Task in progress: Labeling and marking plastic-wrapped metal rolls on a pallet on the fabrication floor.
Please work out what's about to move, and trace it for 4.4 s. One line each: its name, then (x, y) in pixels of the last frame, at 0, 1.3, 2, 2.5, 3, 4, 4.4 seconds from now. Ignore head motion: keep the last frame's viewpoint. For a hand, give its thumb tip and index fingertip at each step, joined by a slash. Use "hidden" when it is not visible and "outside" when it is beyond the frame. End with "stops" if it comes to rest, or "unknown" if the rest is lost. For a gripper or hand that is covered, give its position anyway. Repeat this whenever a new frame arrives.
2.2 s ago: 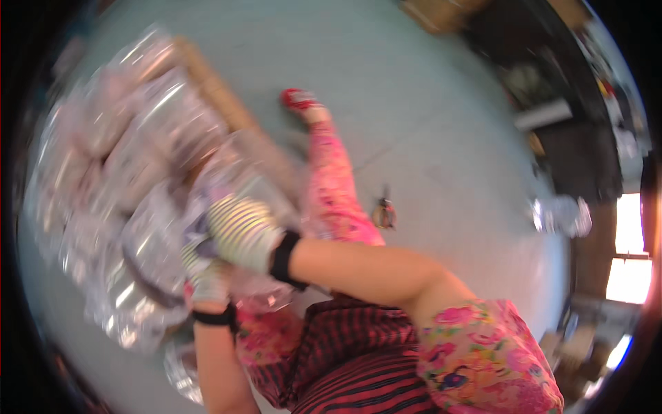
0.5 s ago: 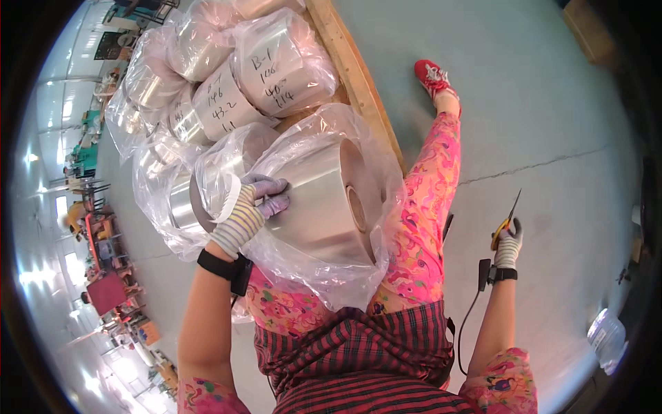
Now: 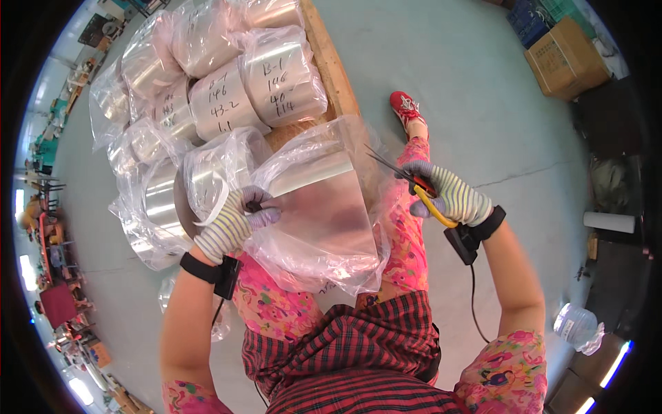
yellow and orange handled scissors: (415, 183) (384, 189) (369, 196) (363, 199) (349, 202) (340, 206) (325, 210)
plastic-wrapped metal roll marked B-2: (316, 207) (320, 211) (319, 216) (319, 217) (322, 220) (314, 219) (312, 223)
piece of white tape: (214, 205) (267, 163) (267, 164) (273, 163) (275, 164) (249, 174) (249, 174)
left hand: (279, 217)/(275, 205) (309, 192)/(307, 188) (310, 197)/(307, 193) (310, 196)/(307, 192) (313, 199)/(307, 192) (290, 210)/(285, 204) (288, 209)/(283, 204)
right hand: (409, 207)/(404, 169) (394, 192)/(381, 186) (375, 208)/(371, 196) (381, 209)/(367, 193) (363, 226)/(341, 201) (356, 231)/(333, 201) (337, 235)/(319, 206)

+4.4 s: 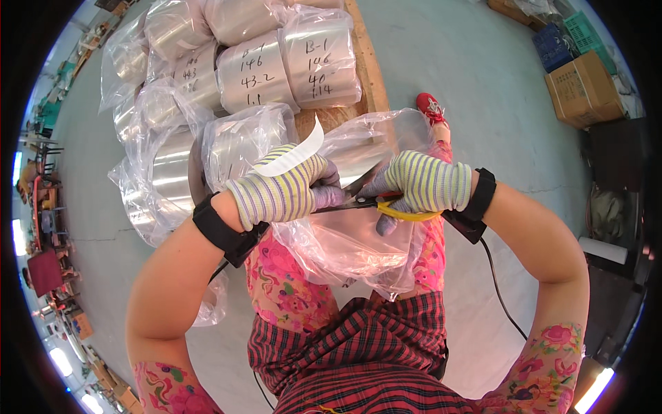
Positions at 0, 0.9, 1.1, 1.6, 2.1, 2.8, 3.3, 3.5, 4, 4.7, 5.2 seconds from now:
yellow and orange handled scissors: (374, 202) (475, 241) (451, 279) (446, 268) stops
plastic-wrapped metal roll marked B-2: (345, 213) (354, 198) (354, 198) (354, 198) (354, 198) (354, 198) (348, 198) (354, 193) (351, 193) (355, 192) (349, 197)
thin shiny metal strip: hidden (338, 156) (306, 160) (346, 217) (364, 201) (332, 185) (329, 183) (333, 182) (312, 172) (418, 168) (368, 220)
piece of white tape: (296, 153) hidden hidden (313, 265) (322, 261) (401, 194) (361, 187) (364, 192) (362, 175) stops
left hand: (336, 196)/(328, 190) (309, 189)/(304, 189) (295, 220)/(293, 198) (341, 247)/(340, 238) (350, 230)/(348, 221) (331, 225)/(325, 219) (331, 218)/(326, 218) (334, 218)/(328, 219) (312, 215)/(309, 214) (396, 227)/(390, 216) (359, 260)/(357, 254)
right hand: (382, 228)/(364, 197) (468, 242)/(474, 234) (444, 278)/(452, 275) (419, 254)/(419, 254) (462, 198)/(455, 190) (402, 176)/(401, 172) (358, 185)/(366, 157) (359, 161)/(370, 137) (390, 263)/(378, 240) (426, 252)/(450, 207) (452, 203)/(454, 201)

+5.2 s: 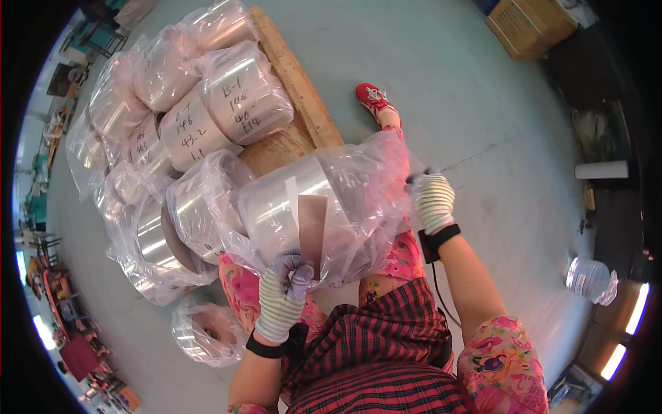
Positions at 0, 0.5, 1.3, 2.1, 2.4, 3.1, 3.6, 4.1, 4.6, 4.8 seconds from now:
black marker pen: (445, 215) (445, 215) (445, 215) (445, 215) (445, 215) (450, 198) (485, 359) (503, 375) (503, 356) (508, 363)
plastic-wrapped metal roll marked B-2: (300, 215) (294, 207) (294, 206) (288, 169) (285, 164) stops
thin shiny metal strip: (311, 234) (300, 234) (309, 219) (263, 171) (278, 170) (317, 167) (392, 353) (407, 371) (413, 371) (413, 369)
left hand: (314, 273)/(311, 268) (305, 262)/(302, 256) (305, 245)/(303, 238) (254, 184)/(243, 160) (247, 169)/(243, 162) (310, 188)/(311, 190) (367, 377)/(365, 367) (364, 393)/(358, 386) (374, 398)/(361, 387) (373, 396)/(362, 382)
right hand: (410, 184)/(413, 181) (332, 219)/(323, 218) (333, 187)/(315, 196) (398, 99)/(375, 115) (425, 222)/(426, 229) (429, 229)/(431, 232) (446, 315)/(447, 290) (462, 336)/(468, 317) (460, 335)/(466, 315) (465, 336)/(471, 312)

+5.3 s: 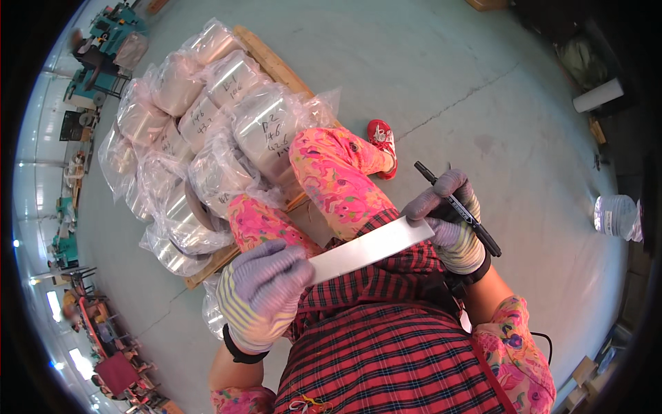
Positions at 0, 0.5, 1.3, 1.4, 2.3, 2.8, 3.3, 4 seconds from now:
black marker pen: (458, 209) (446, 215) (446, 193) (443, 192) (432, 182) (424, 184) (415, 181) (291, 102)
thin shiny metal strip: (367, 249) (360, 266) (370, 262) (371, 261) (358, 231) (346, 237) (341, 238) (292, 184)
left hand: (310, 275)/(306, 267) (300, 293)/(302, 297) (305, 289)/(325, 298) (311, 287)/(333, 296) (321, 247)/(307, 242) (308, 245)/(301, 242) (303, 247)/(295, 242) (262, 214)/(260, 210)
right hand: (423, 225)/(439, 189) (413, 235)/(430, 189) (411, 235)/(417, 194) (410, 235)/(411, 198) (407, 216)/(409, 197) (403, 216)/(401, 201) (399, 217)/(399, 200) (324, 155)/(329, 134)

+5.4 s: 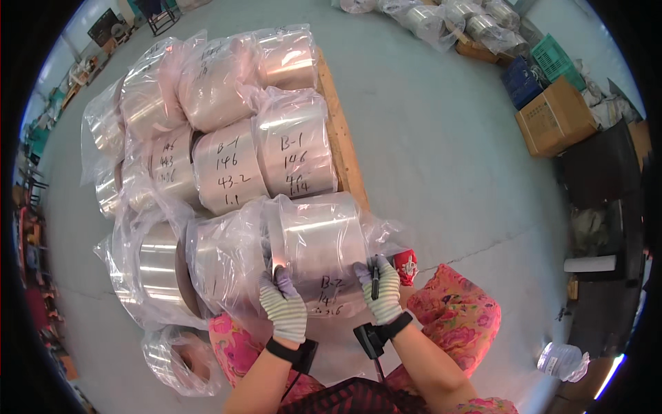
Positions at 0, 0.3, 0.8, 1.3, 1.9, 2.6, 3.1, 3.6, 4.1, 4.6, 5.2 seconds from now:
black marker pen: (374, 279) (375, 288) (358, 197) (353, 198) (387, 170) (380, 196) (380, 196) (382, 198) stops
plastic-wrapped metal roll marked B-2: (323, 252) (326, 249) (323, 247) (324, 238) stops
thin shiny metal strip: (276, 240) (326, 179) (354, 226) (341, 220) (325, 212) (320, 217) stops
left hand: (289, 264)/(283, 263) (319, 182)/(312, 186) (328, 239)/(325, 226) (321, 269)/(318, 260) (301, 237)/(303, 234) (295, 223)/(300, 225) (296, 220)/(300, 227) stops
right hand: (358, 264)/(363, 265) (359, 275)/(364, 275) (347, 196)/(347, 194) (338, 181)/(336, 191) (362, 161)/(360, 177) (356, 204)/(362, 196) stops

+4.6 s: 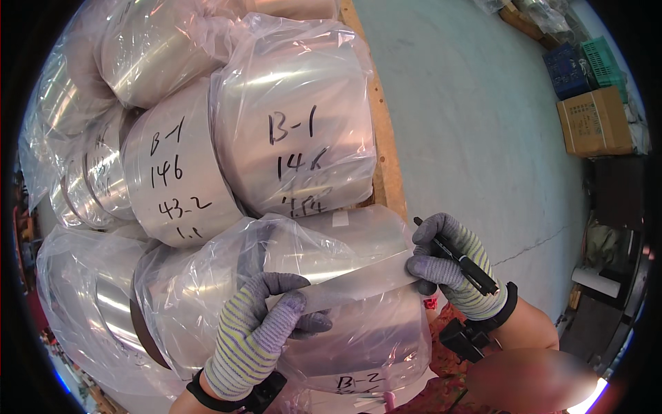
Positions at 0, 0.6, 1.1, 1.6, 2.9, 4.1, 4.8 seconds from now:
black marker pen: (457, 257) (458, 259) (457, 250) (458, 260) hidden outside outside
thin shiny metal strip: (346, 286) (347, 287) (344, 284) (350, 283) outside outside outside
left hand: (294, 298)/(292, 282) (302, 299)/(300, 290) (300, 297)/(301, 288) (305, 303)/(310, 282) unknown
right hand: (414, 265)/(419, 241) (416, 262)/(422, 241) (419, 256)/(421, 236) (414, 262)/(425, 236) outside outside outside

